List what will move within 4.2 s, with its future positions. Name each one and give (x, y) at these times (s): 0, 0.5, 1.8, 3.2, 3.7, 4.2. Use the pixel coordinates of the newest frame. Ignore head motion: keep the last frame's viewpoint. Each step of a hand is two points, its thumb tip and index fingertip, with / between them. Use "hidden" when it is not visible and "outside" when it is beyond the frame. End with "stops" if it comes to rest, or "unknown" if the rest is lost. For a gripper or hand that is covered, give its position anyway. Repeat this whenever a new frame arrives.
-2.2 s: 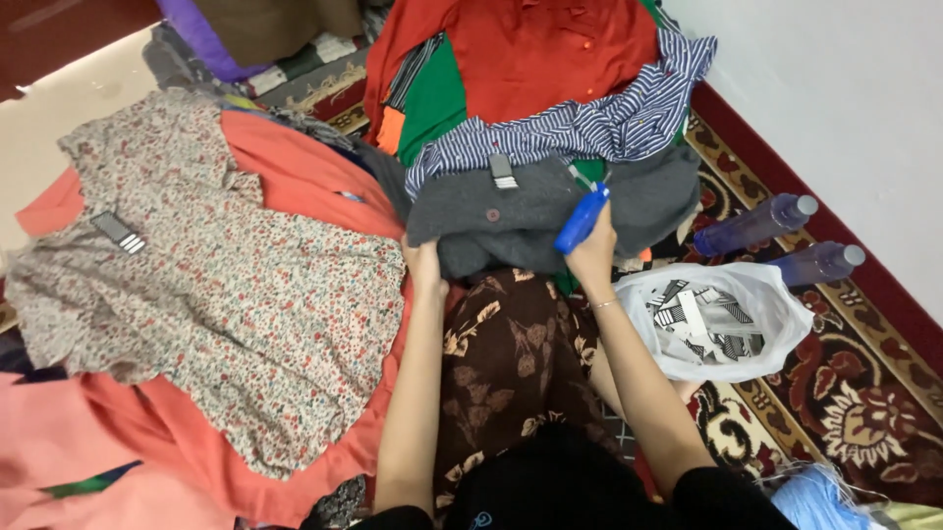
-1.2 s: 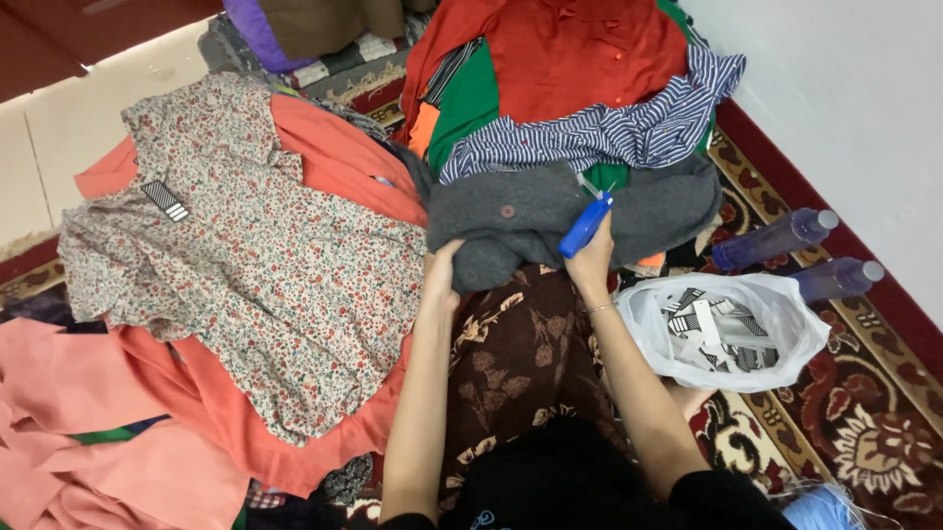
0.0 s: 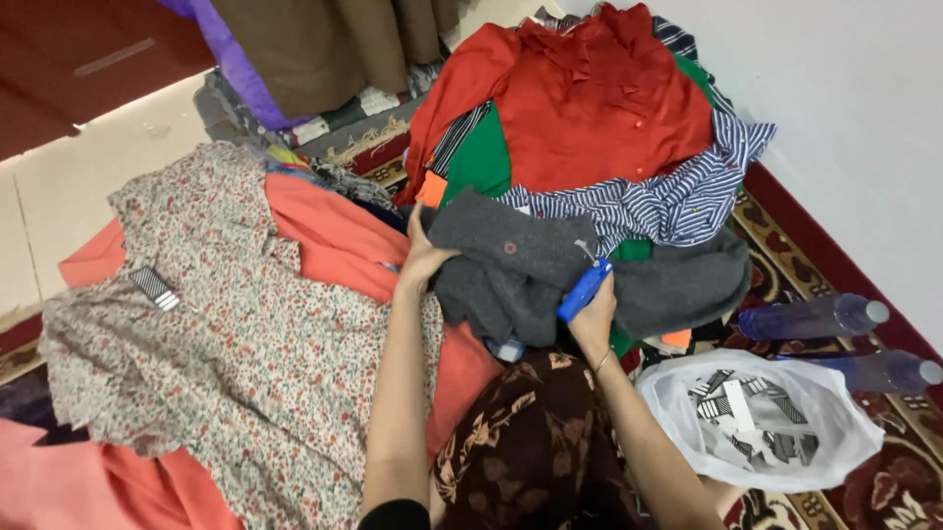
gray buttoned knit cardigan: (516, 272) (504, 253) (588, 286) (368, 439) (317, 444) (325, 442)
blue tagging gun: (585, 291) (557, 267) (657, 290) (454, 326) (364, 368) (449, 293)
left hand: (467, 249)/(424, 197) (458, 238)/(436, 217) (549, 278)/(513, 246) (301, 485)/(268, 443) (257, 454)/(236, 447) (236, 475)/(161, 453)
right hand: (568, 297)/(599, 259) (546, 274)/(570, 255) (626, 285)/(661, 260) (433, 322)/(443, 293) (364, 385)/(355, 344) (426, 323)/(434, 285)

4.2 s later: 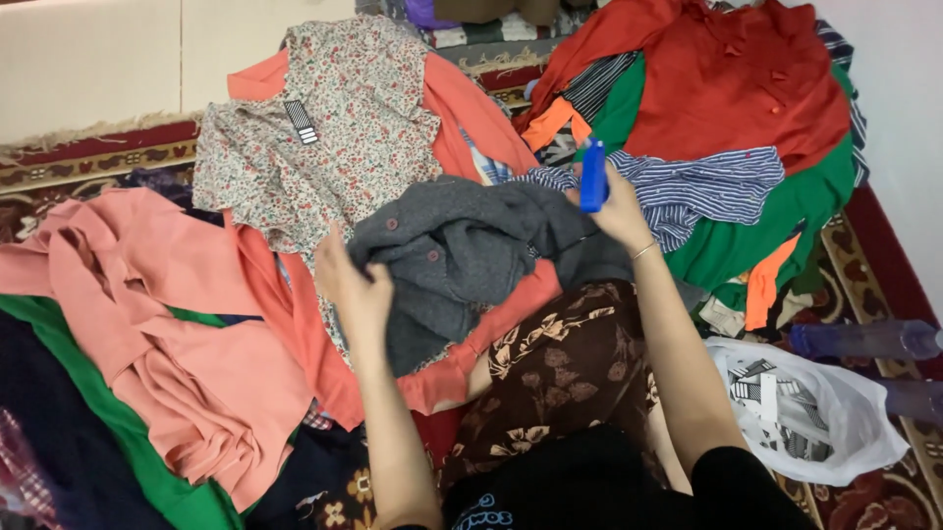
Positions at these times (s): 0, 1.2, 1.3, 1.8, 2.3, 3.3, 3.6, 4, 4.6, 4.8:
gray buttoned knit cardigan: (449, 265) (432, 270) (431, 273) (434, 278) (445, 270) (468, 270) (468, 270) (448, 274) (436, 276) (435, 278)
blue tagging gun: (592, 177) (586, 183) (604, 175) (719, 164) (828, 207) (689, 215) (577, 224) (538, 259) (526, 239) (524, 233)
blue and white striped shirt: (685, 188) (679, 183) (685, 180) (623, 181) (685, 175) (692, 187) stops
left hand: (371, 268)/(333, 221) (524, 253)/(542, 227) (523, 256)/(538, 232) (533, 254)/(547, 226) (557, 250)/(568, 209) (531, 196)/(528, 174) (375, 224)/(370, 207) (343, 270)/(344, 266) (391, 299)/(381, 292) (395, 311)/(384, 302)
right hand: (563, 197)/(579, 167) (579, 200)/(586, 181) (585, 187)/(597, 168) (696, 175)/(706, 169) (794, 184)/(819, 185) (647, 219)/(660, 194) (543, 246)/(544, 207) (517, 287)/(512, 260) (502, 268)/(488, 233) (503, 265)/(487, 229)

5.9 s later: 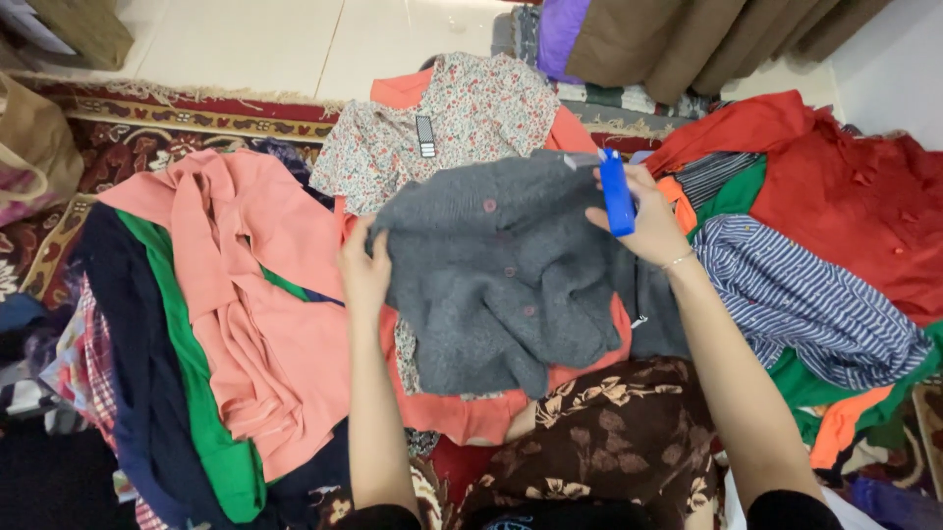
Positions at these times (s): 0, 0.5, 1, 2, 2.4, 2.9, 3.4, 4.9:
gray buttoned knit cardigan: (505, 272) (467, 177) (475, 216) (477, 192) (483, 198) (486, 202) (485, 206) (477, 196)
blue tagging gun: (616, 194) (538, 71) (509, 157) (508, 133) (530, 183) (571, 258) (577, 271) (508, 255)
left hand: (382, 233)/(382, 216) (328, 110)/(321, 96) (378, 181)/(387, 165) (437, 163)/(412, 134) (450, 186)/(436, 167) (458, 241)/(445, 226) (497, 318)/(454, 278) (446, 296)/(419, 300)
right hand: (582, 219)/(594, 177) (519, 93)/(538, 58) (525, 174)/(515, 138) (521, 150)/(518, 118) (544, 197)/(539, 169) (574, 268)/(579, 248) (576, 286)/(584, 261) (499, 272)/(497, 260)

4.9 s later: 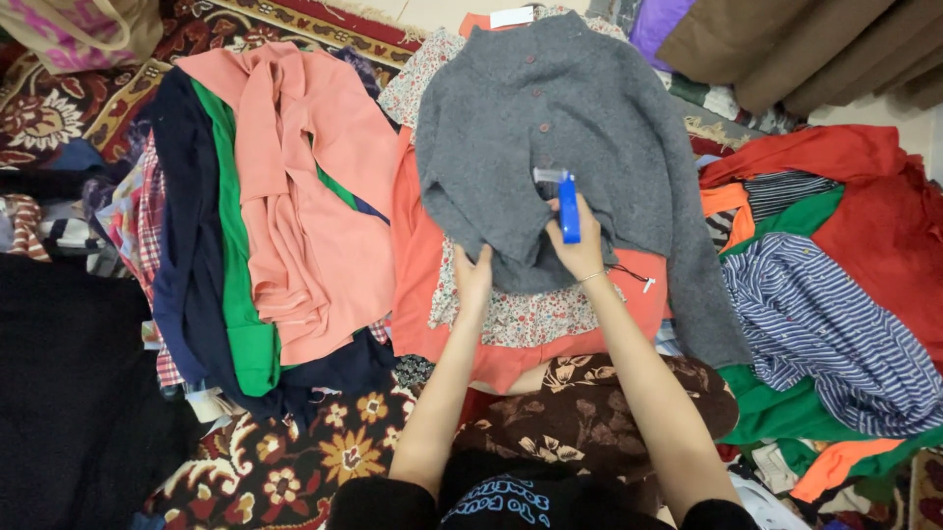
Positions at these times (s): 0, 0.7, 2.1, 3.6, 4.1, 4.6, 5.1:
gray buttoned knit cardigan: (548, 147) (541, 141) (541, 160) stops
blue tagging gun: (567, 209) (513, 241) (607, 239) (737, 297) (721, 286) stops
left hand: (493, 237)/(463, 236) (380, 242)/(349, 227) (527, 245)/(511, 203) (657, 252)/(678, 216) (661, 262)/(670, 237) (667, 246)/(670, 235) (669, 254)/(676, 244)
right hand: (553, 224)/(556, 211) (506, 257)/(517, 241) (589, 240)/(602, 221) (714, 300)/(731, 302) (711, 308)/(727, 294) (706, 296)/(732, 286) (703, 295)/(730, 293)

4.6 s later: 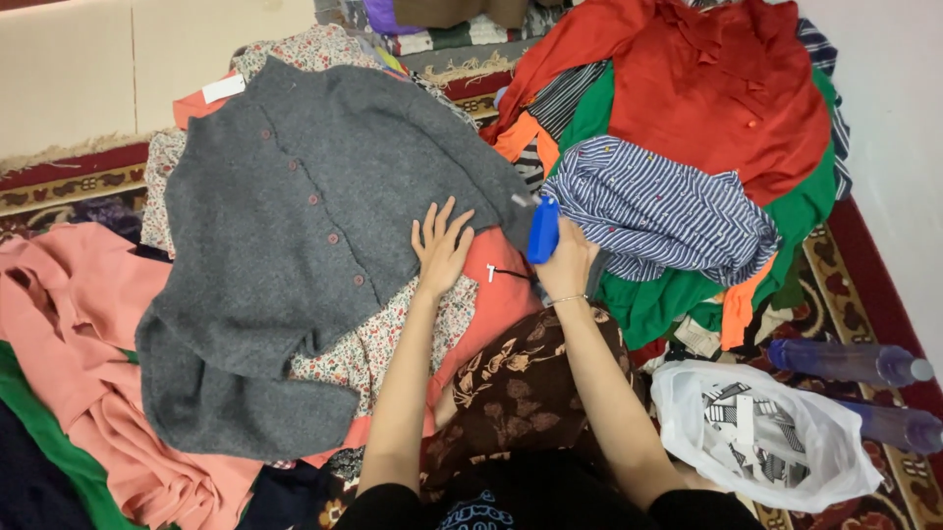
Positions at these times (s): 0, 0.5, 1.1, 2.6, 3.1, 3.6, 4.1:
gray buttoned knit cardigan: (317, 206) (317, 206) (314, 215) (307, 212) (301, 213) (297, 218) (304, 223)
blue tagging gun: (544, 230) (554, 227) (476, 300) (493, 289) (467, 307) (495, 300) (584, 254)
blue and white striped shirt: (663, 211) (663, 211) (617, 226) (615, 229) (598, 219) stops
left hand: (471, 229)/(473, 212) (478, 235)/(482, 218) (421, 208)/(425, 192) (408, 162)/(404, 130) (365, 85)/(353, 61) (402, 160)/(356, 120) (374, 139)/(345, 108)
right hand: (536, 249)/(551, 227) (539, 244)/(561, 228) (491, 289)/(487, 278) (506, 295)/(500, 277) (469, 298)/(468, 285) (494, 318)/(493, 294) (537, 247)/(549, 244)

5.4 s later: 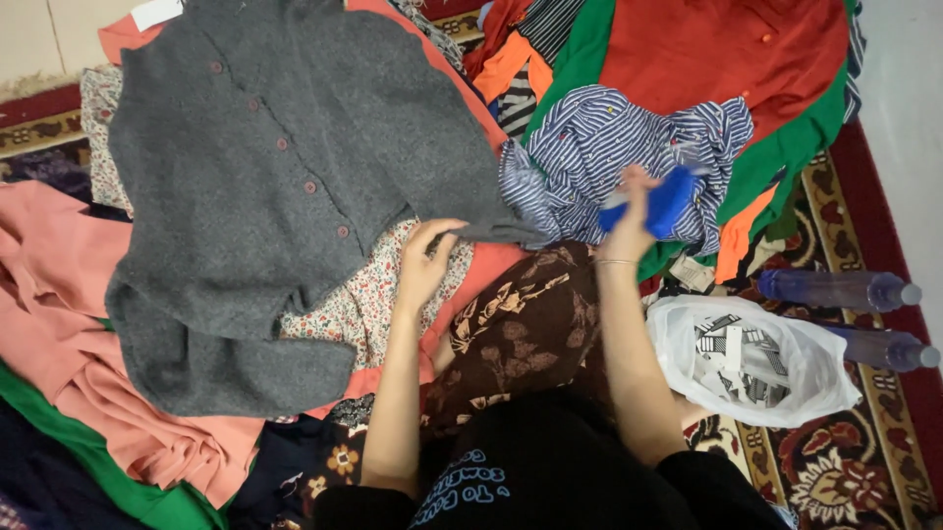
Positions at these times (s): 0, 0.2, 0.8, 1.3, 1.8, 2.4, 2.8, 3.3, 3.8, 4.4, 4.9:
gray buttoned knit cardigan: (287, 169) (288, 168) (291, 170) (273, 176) (270, 174) (211, 219) (231, 200) (250, 184) (271, 167) (279, 165) (242, 172)
blue tagging gun: (663, 202) (758, 212) (525, 230) (460, 253) (349, 334) (303, 336) (328, 315) (353, 300) (363, 304) (364, 316) (317, 346)
left hand: (455, 234)/(464, 227) (464, 240)/(472, 233) (461, 247)/(474, 266) (350, 262)/(346, 249) (196, 391)/(160, 423) (202, 368)/(175, 354) (253, 347)/(260, 317) (192, 359)/(198, 346) (118, 247)/(151, 237) (152, 245)/(137, 248) (27, 195)/(6, 184)
right hand: (631, 175)/(643, 174) (727, 169)/(738, 167) (501, 248)/(512, 238) (429, 272)/(437, 260) (333, 365)/(326, 347) (277, 371)/(284, 353) (299, 355)/(317, 331) (331, 337)/(340, 319) (343, 336)/(351, 323) (349, 344)/(355, 332) (304, 373)/(304, 366)

